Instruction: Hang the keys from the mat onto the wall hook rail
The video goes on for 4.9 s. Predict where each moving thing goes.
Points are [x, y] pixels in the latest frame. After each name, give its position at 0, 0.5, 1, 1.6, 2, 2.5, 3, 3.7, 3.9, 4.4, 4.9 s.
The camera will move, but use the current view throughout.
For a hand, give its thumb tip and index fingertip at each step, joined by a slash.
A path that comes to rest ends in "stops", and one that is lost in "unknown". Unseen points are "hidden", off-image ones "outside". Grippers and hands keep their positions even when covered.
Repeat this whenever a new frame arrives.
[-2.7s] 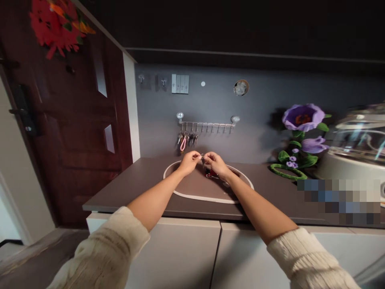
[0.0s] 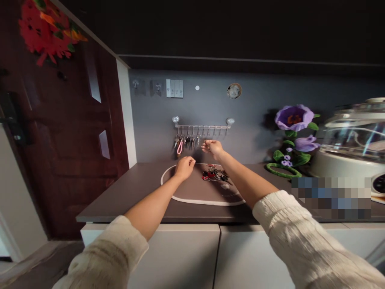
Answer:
black-headed key: hidden hidden hidden hidden [204, 168] [203, 164] [203, 164] [206, 162] [208, 159] [207, 139] [204, 138]
left hand: [194, 161]/[195, 163] [198, 169]/[202, 168] [201, 172]/[205, 172] [201, 170]/[202, 171] [202, 165]/[202, 165] [202, 160]/[200, 160] [203, 159]/[202, 160] [202, 159]/[203, 161] [203, 166]/[204, 168] [204, 170]/[204, 173] [203, 170]/[204, 173]
right hand: [206, 142]/[206, 142] [210, 157]/[210, 157] [212, 166]/[210, 165] [209, 165]/[207, 165] [207, 166]/[205, 165] [205, 162]/[205, 162] [205, 161]/[205, 162] [207, 158]/[208, 160] [209, 156]/[210, 157] [209, 137]/[209, 137] [206, 135]/[206, 134]

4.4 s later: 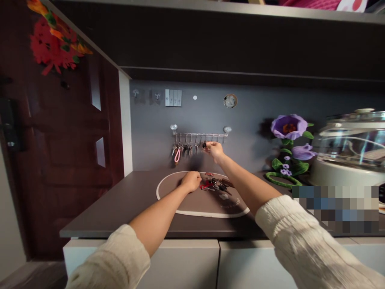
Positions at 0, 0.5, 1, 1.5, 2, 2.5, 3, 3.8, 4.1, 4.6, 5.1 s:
keys with red strap: [206, 186] [206, 186] [206, 186] [206, 186] [206, 186] [206, 186] [210, 185] [207, 182] [206, 179] [203, 175] [202, 173]
left hand: [201, 179]/[202, 182] [201, 179]/[201, 182] [200, 179]/[201, 181] [200, 177]/[202, 179] [202, 175]/[203, 176] [206, 180]/[205, 182] [207, 187]/[207, 188] [206, 172]/[204, 174] [204, 169]/[204, 170] [202, 163]/[201, 164] [200, 160]/[198, 161]
right hand: [206, 145]/[206, 144] [203, 143]/[203, 142] [204, 147]/[204, 146] [209, 152]/[209, 149] [213, 158]/[213, 158] [211, 175]/[211, 173] [212, 175]/[210, 175] [211, 175]/[208, 174] [208, 175]/[207, 174] [204, 175]/[203, 175] [205, 174]/[204, 174]

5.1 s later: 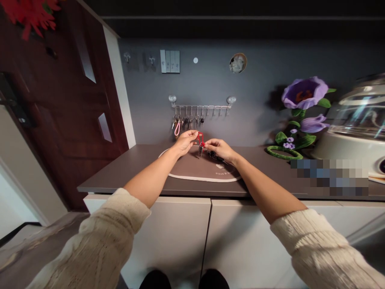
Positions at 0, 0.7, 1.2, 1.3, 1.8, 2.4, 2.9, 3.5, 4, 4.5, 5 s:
keys with red strap: [201, 144] [209, 137] [213, 139] [215, 138] [213, 125] [210, 120] [209, 122] [210, 125] stops
left hand: [200, 132]/[198, 134] [200, 135]/[197, 135] [211, 145]/[208, 145] [211, 145]/[209, 145] [201, 143]/[201, 146] [199, 143]/[200, 146] [200, 143]/[201, 146] [199, 144]/[200, 146] [200, 147]/[202, 148] [205, 142]/[207, 142] [207, 149]/[209, 150]
right hand: [204, 145]/[204, 146] [215, 134]/[214, 135] [217, 130]/[217, 133] [216, 129]/[217, 132] [214, 117]/[213, 119] [213, 112]/[212, 114] [212, 115]/[211, 115] [212, 120]/[211, 121] [214, 129]/[214, 127] [216, 149]/[216, 151] [214, 152]/[214, 155]

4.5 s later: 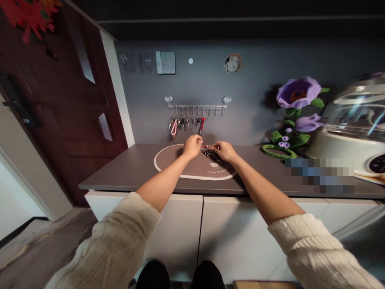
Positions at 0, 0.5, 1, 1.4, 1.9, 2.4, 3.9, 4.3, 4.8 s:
key bunch with brown leather fob: [210, 153] [210, 153] [209, 151] [212, 149] [213, 150] [214, 149] [213, 132] [211, 124] [209, 126]
left hand: [200, 142]/[202, 141] [203, 148]/[204, 149] [204, 146]/[206, 146] [203, 142]/[208, 139] [209, 139]/[211, 140] [213, 143]/[212, 143] [203, 141]/[204, 143] stops
right hand: [212, 148]/[211, 150] [209, 151]/[210, 154] [211, 142]/[212, 146] [214, 137]/[214, 140] [214, 135]/[213, 136] [214, 134]/[212, 134] [217, 122]/[218, 126] [214, 113]/[214, 117] [212, 116]/[212, 119]

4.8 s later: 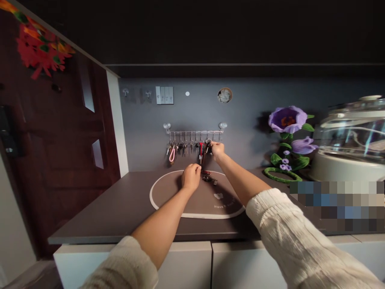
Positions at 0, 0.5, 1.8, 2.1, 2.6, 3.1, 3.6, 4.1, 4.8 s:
black and silver keys on ring: [211, 181] [211, 181] [208, 178] [206, 176] [207, 176] [206, 173] [206, 168] [209, 167] [220, 151]
right hand: [210, 141]/[209, 143] [210, 141]/[211, 145] [205, 177]/[208, 178] [205, 177]/[207, 179] [205, 173]/[206, 173] [206, 165]/[207, 164] [207, 165]/[208, 164] [211, 161]/[212, 162] [220, 147]/[221, 145]

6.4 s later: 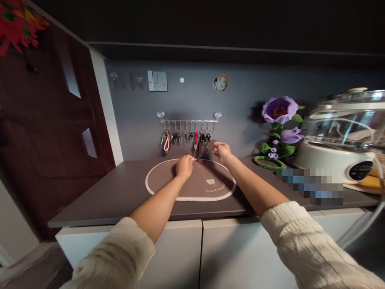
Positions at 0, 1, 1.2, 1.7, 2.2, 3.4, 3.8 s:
key with thin pink cord: [199, 161] [199, 163] [199, 163] [199, 165] [199, 161] [220, 137] [217, 133]
right hand: [214, 146]/[214, 144] [204, 162]/[202, 162] [203, 163]/[202, 164] [199, 159]/[200, 162] [199, 156]/[200, 156] [219, 133]/[221, 134] [217, 131]/[217, 128]

